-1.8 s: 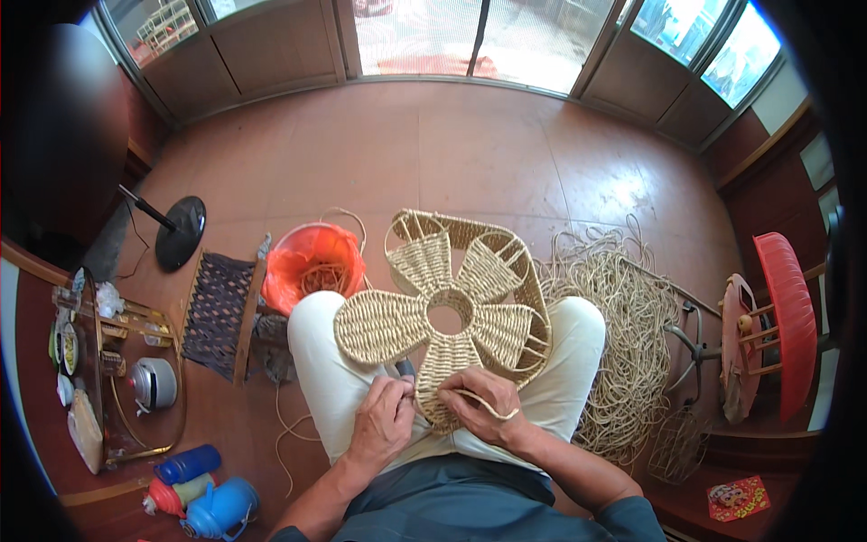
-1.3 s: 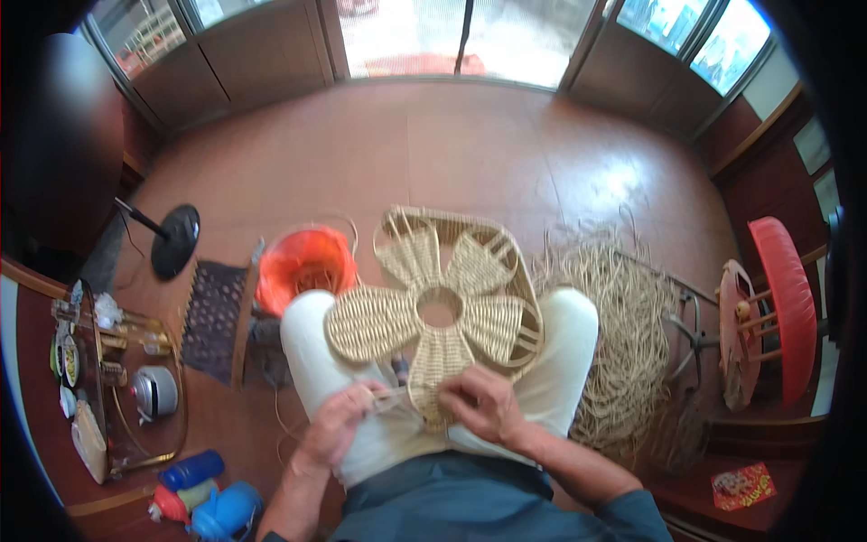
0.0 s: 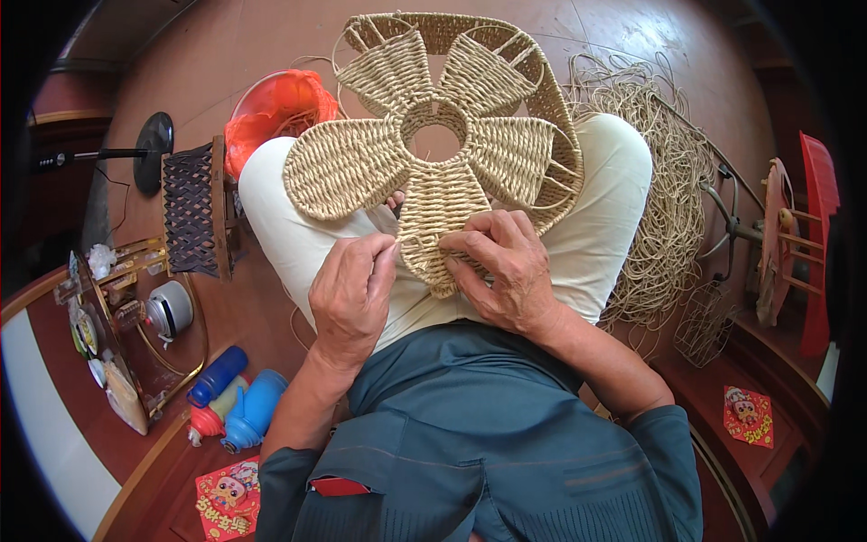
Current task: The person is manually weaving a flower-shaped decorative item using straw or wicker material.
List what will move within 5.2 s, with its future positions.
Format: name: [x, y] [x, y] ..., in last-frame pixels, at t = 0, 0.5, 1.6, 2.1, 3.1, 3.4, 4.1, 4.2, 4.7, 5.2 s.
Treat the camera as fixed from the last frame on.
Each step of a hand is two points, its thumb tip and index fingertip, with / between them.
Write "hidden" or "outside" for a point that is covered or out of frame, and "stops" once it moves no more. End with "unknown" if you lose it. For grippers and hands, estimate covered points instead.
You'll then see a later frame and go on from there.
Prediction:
straw weaving strand: [409, 240] [408, 243] [419, 245] [400, 237] [388, 246] [413, 245] [410, 249] [402, 246] [405, 241] [413, 247]
left hand: [391, 250]/[386, 241] [381, 258]/[390, 241] [384, 261]/[413, 240] [404, 247]/[390, 216] [413, 240]/[406, 212] [419, 239]/[415, 204] [402, 251]/[398, 210] [395, 251]/[388, 216] [401, 237]/[397, 216] [412, 246]/[410, 214]

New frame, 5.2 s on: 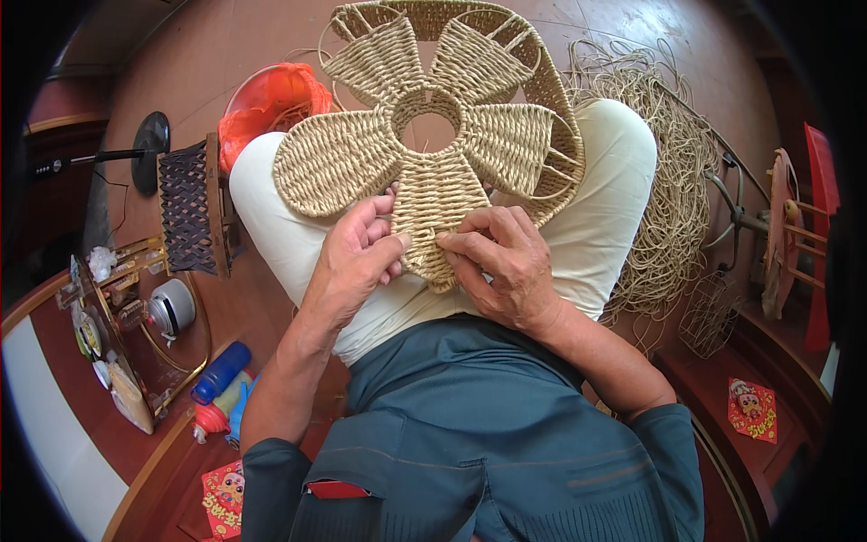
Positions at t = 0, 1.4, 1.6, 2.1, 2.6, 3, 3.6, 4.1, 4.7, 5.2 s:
straw weaving strand: [409, 240] [400, 242] [395, 240] [373, 253] [413, 242] [409, 226] [392, 248] [410, 242] [421, 242] [430, 239]
left hand: [408, 238]/[406, 206] [387, 248]/[380, 209] [381, 246]/[370, 205] [393, 250]/[390, 220] [386, 262]/[406, 239] [393, 249]/[408, 216] [390, 254]/[388, 224] [393, 249]/[400, 237] [415, 239]/[408, 195] [423, 239]/[420, 190]

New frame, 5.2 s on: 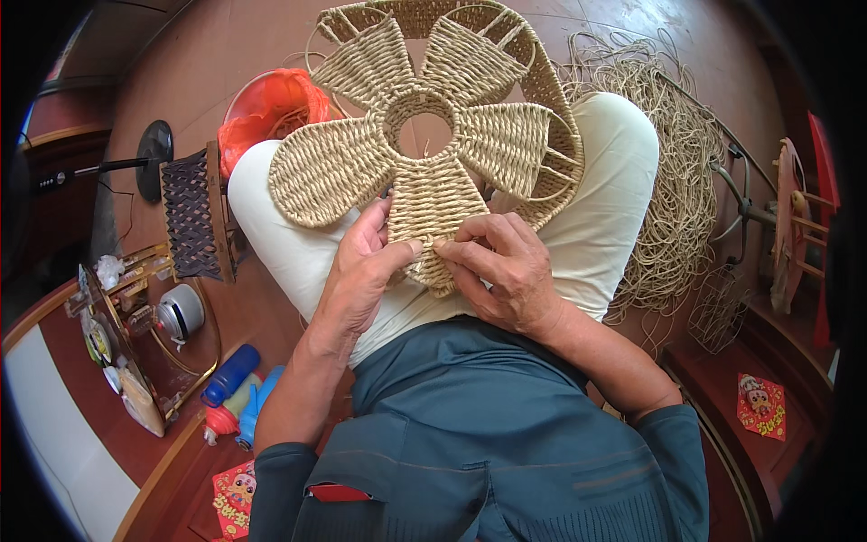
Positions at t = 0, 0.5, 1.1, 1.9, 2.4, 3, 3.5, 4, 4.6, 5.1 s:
straw weaving strand: [428, 244] [434, 245] [464, 214] [504, 224] [510, 231] [457, 205] [463, 221] [469, 227] [475, 226] [476, 224]
left hand: [420, 245]/[417, 194] [427, 250]/[425, 181] [391, 264]/[385, 215] [389, 235]/[382, 210] [414, 238]/[410, 210] [418, 231]/[427, 206] [439, 235]/[450, 215] [437, 242]/[454, 226] [439, 243]/[461, 227] [459, 226]/[457, 221]
right hand: [461, 264]/[446, 246] [455, 247]/[457, 239] [483, 200]/[481, 202] [548, 160]/[544, 165] [570, 159]/[562, 164] [508, 230]/[500, 197] [482, 222]/[466, 210] [482, 226]/[467, 212] [489, 229]/[469, 204] [498, 232]/[463, 207]

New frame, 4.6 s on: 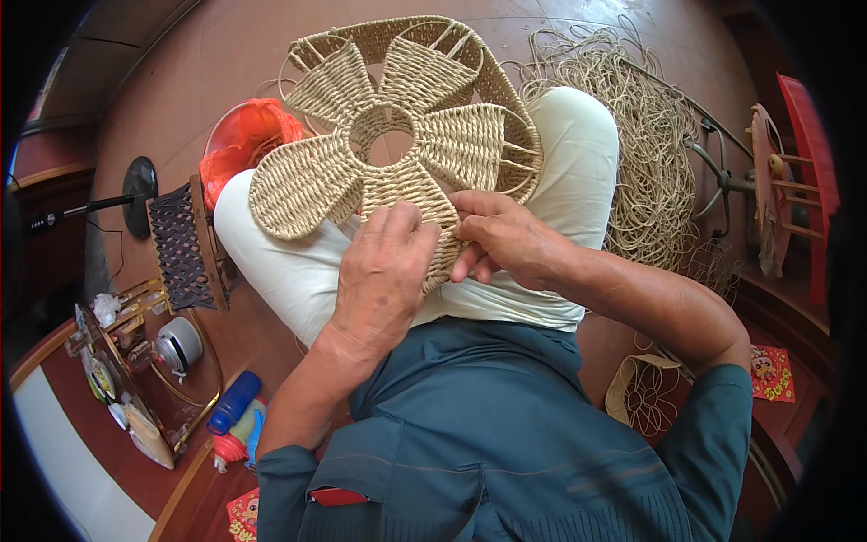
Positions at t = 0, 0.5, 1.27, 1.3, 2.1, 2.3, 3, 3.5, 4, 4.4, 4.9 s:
straw weaving strand: [446, 230] [447, 228] [496, 210] [497, 212] [415, 224] [398, 230] [421, 235] [419, 236] [418, 237] [430, 235] hidden
left hand: [414, 250]/[432, 232] [430, 231]/[427, 228] [443, 236]/[441, 221] [444, 236]/[442, 221] [430, 227]/[421, 223] [419, 230]/[415, 228] [408, 240]/[417, 229] [414, 252]/[431, 231] [417, 240]/[419, 227] [421, 243]/[422, 237] [376, 235]/[377, 228]
right hand: [461, 231]/[441, 210] [469, 234]/[435, 214] [548, 198]/[534, 180] [550, 200]/[536, 184] [480, 213]/[470, 187] [468, 216]/[457, 193] [459, 213]/[454, 199] [458, 215]/[449, 194] [454, 221]/[451, 202] [455, 225]/[445, 216] [450, 225]/[433, 222]

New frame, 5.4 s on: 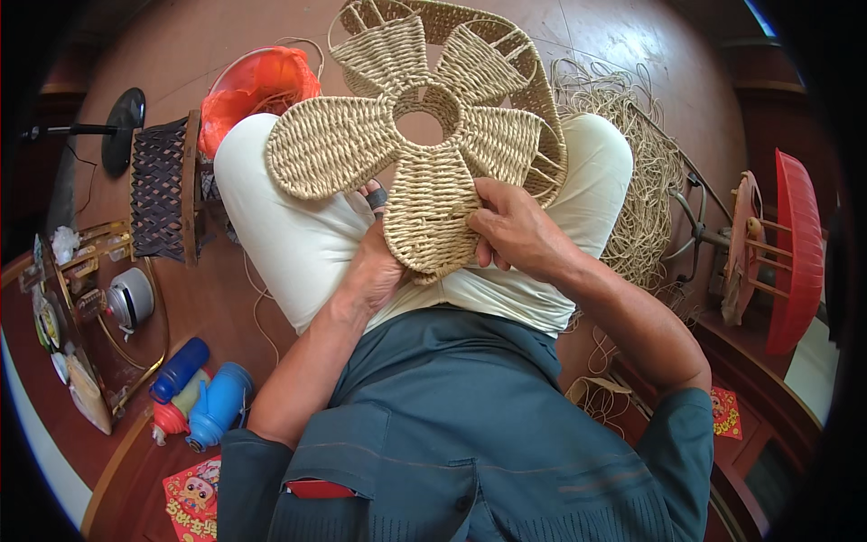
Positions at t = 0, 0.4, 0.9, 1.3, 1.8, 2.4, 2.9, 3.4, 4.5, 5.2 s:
straw weaving strand: hidden hidden hidden hidden hidden [428, 227] [435, 226] hidden [448, 227] [411, 211]
left hand: [427, 223]/[434, 203] [445, 231]/[457, 208] [413, 213]/[425, 197] [391, 222]/[400, 201] [386, 214]/[395, 191] [408, 236]/[418, 221] [418, 236]/[427, 218] [423, 227]/[421, 220] [427, 238]/[452, 211] [413, 228]/[416, 198]
right hand: [472, 215]/[457, 216] [473, 217]/[457, 214] [473, 216]/[456, 211] [469, 219]/[448, 202] [454, 224]/[440, 203] [448, 226]/[439, 209] [445, 227]/[436, 208] [439, 230]/[436, 216] [444, 230]/[440, 216] [431, 233]/[428, 216]

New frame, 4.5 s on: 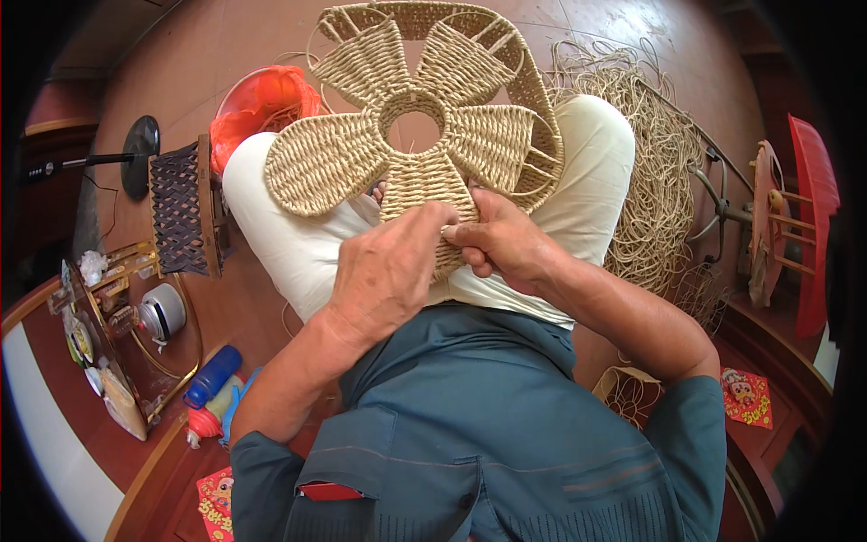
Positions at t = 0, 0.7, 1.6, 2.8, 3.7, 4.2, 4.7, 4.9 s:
straw weaving strand: [446, 228] [406, 217] [406, 241] [406, 235] [411, 232] hidden hidden hidden
left hand: [425, 241]/[446, 213] [409, 233]/[408, 204] [412, 277]/[394, 235] [395, 253]/[396, 228] [399, 247]/[399, 227] [373, 238]/[374, 214] [392, 241]/[395, 215] [393, 240]/[398, 216]
right hand: [444, 230]/[440, 217] [428, 235]/[424, 220] [428, 234]/[425, 224] [425, 238]/[422, 228] [428, 236]/[429, 226] [430, 232]/[420, 224] [435, 240]/[409, 229] [438, 245]/[412, 233]

